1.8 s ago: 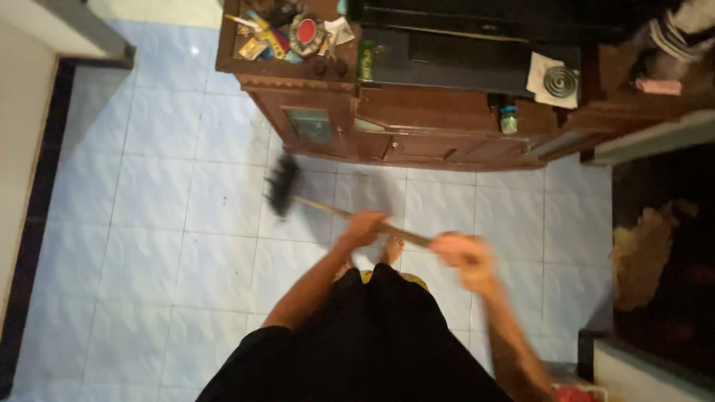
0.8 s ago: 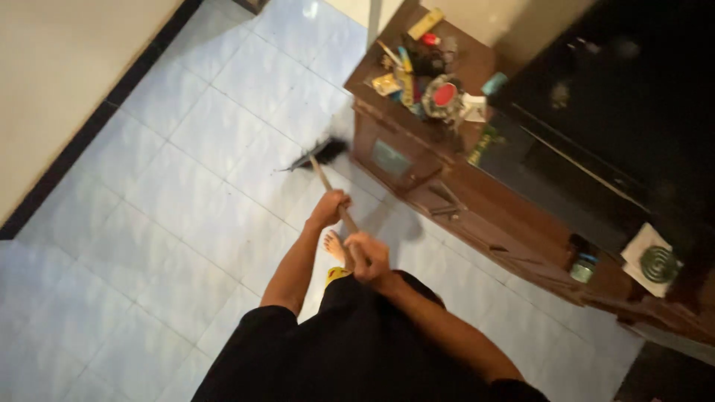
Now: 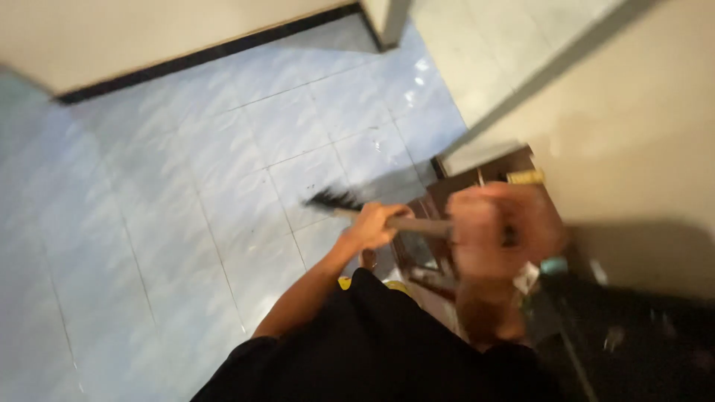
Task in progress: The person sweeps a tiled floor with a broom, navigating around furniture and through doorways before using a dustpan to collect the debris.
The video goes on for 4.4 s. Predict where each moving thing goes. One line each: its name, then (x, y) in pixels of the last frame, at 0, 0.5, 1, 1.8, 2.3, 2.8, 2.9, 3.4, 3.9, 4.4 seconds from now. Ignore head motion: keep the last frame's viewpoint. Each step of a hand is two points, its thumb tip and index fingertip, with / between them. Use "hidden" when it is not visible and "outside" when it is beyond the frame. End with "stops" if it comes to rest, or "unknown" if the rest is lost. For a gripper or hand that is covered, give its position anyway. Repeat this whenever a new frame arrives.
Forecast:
broom with black bristles and wooden handle: (355, 216) (285, 288) (251, 236) (195, 188) (104, 218) (135, 93) (72, 107) (36, 135) outside (61, 54)
left hand: (394, 227)/(407, 215) (326, 267)/(323, 262) (315, 212)/(314, 204) (244, 205)/(238, 202) (183, 216)/(185, 213) (203, 129)/(207, 121) (176, 120)/(181, 111) (133, 159)/(132, 160) (105, 84)/(108, 70) (143, 91)/(144, 93)
right hand: (471, 207)/(469, 199) (330, 266)/(333, 269) (277, 269)/(274, 267) (124, 271)/(137, 272) (142, 201)/(142, 204) (48, 118)/(54, 122) outside (1, 131)/(12, 137) outside (10, 51)/(7, 51)

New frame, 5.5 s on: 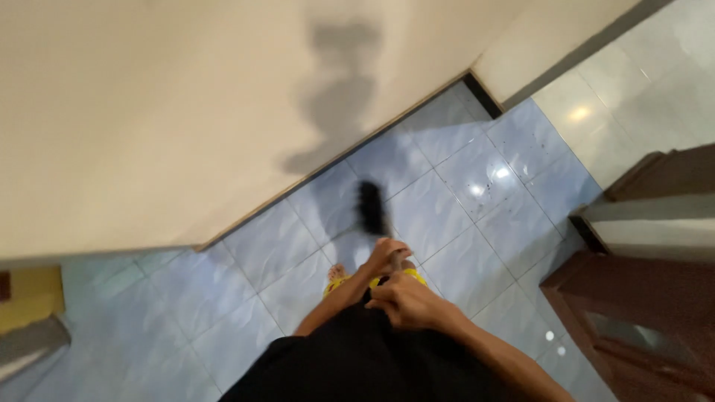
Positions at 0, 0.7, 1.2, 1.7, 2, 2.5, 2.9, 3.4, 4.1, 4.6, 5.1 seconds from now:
broom with black bristles and wooden handle: (383, 232) (350, 220) (523, 137) (403, 149) (482, 103) (600, 53) (542, 81) (577, 22) (587, 19) (589, 8) (628, 7)
left hand: (407, 261)/(404, 256) (382, 235)/(376, 232) (513, 170)/(507, 169) (425, 170)/(421, 171) (489, 136)/(483, 139) (572, 107)/(568, 110) (534, 128)/(528, 131) (559, 74)/(550, 79) (562, 76)/(555, 78) (564, 74)/(557, 77) (603, 71)/(598, 76)
right hand: (374, 305)/(376, 305) (421, 210)/(423, 219) (484, 170)/(485, 169) (486, 113)/(482, 126) (530, 105)/(525, 115) (644, 38)/(643, 47) (605, 75)/(601, 84) (619, 11)/(616, 23) (630, 4)/(621, 13) (644, 4)/(641, 5) outside/(712, 2)

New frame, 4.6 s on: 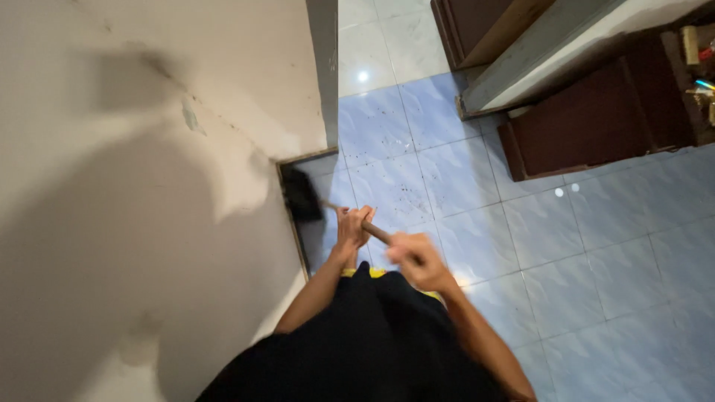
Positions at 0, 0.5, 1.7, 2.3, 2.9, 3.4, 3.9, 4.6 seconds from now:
broom with black bristles and wooden handle: (333, 208) (366, 210) (465, 346) (512, 367) (539, 397) (583, 304) (629, 299) (703, 217)
left hand: (376, 211)/(375, 213) (406, 209)/(407, 209) (437, 348)/(436, 349) (502, 390)/(504, 392) (500, 381)/(493, 382) (557, 329)/(570, 334) (581, 304)/(583, 306) (665, 243)/(683, 239)
right hand: (398, 259)/(398, 266) (452, 236)/(456, 253) (462, 352)/(458, 351) outside outside outside (653, 328)/(652, 321) outside

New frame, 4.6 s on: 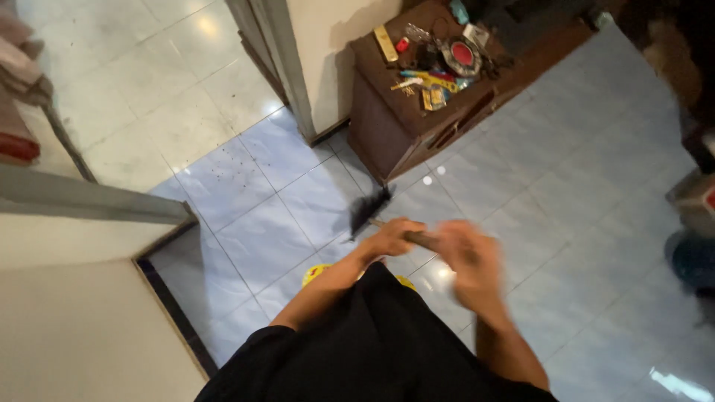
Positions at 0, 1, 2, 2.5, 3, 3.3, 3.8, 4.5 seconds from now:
broom with black bristles and wooden handle: (380, 224) (273, 135) (225, 59) outside (223, 140) (149, 58) (170, 208) (96, 151)
left hand: (408, 243)/(420, 234) (330, 158)/(326, 159) (277, 93)/(275, 86) (233, 19)/(232, 9) (257, 127)/(247, 123) (207, 66)/(204, 55) (210, 173)/(205, 172) (150, 126)/(158, 129)
right hand: (441, 245)/(424, 239) (313, 137)/(303, 138) (223, 27)/(219, 32) outside (217, 81)/(225, 86) outside/(165, 12) (141, 101)/(166, 107) (45, 23)/(76, 35)

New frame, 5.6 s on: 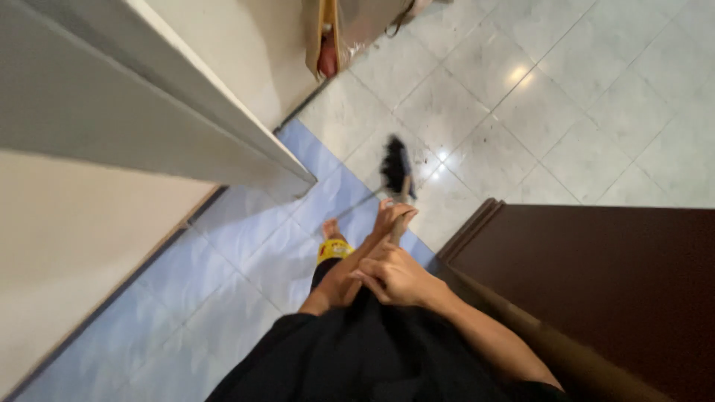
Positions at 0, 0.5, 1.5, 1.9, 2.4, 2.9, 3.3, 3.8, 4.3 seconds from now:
broom with black bristles and wooden handle: (403, 198) (362, 142) (455, 31) (457, 55) outside outside outside (538, 15) (494, 57)
left hand: (415, 211)/(415, 210) (378, 165)/(382, 162) (466, 87)/(461, 92) (458, 101)/(454, 103) (443, 29)/(439, 35) outside (511, 18)/(509, 17) (476, 95)/(485, 106) (427, 82)/(438, 83)
right hand: (360, 275)/(369, 277) (338, 188)/(351, 200) (520, 19)/(524, 47) (466, 56)/(469, 74) outside outside outside outside outside

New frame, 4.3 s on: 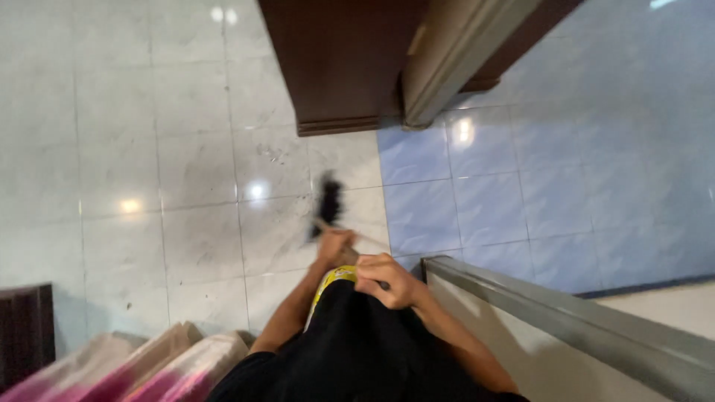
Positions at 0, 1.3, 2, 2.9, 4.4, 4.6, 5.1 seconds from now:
broom with black bristles and wooden handle: (325, 227) (393, 156) (357, 150) (401, 163) (238, 142) (250, 123) (129, 95)
left hand: (356, 254)/(348, 245) (434, 179)/(436, 174) (376, 181)/(373, 182) (403, 187)/(399, 191) (308, 153)/(315, 144) (284, 155)/(288, 150) (211, 118)/(209, 115)
right hand: (355, 286)/(362, 288) (530, 170)/(528, 175) (378, 206)/(398, 207) (404, 220)/(407, 222) (285, 93)/(271, 100) (185, 147)/(177, 142) (182, 86)/(180, 94)

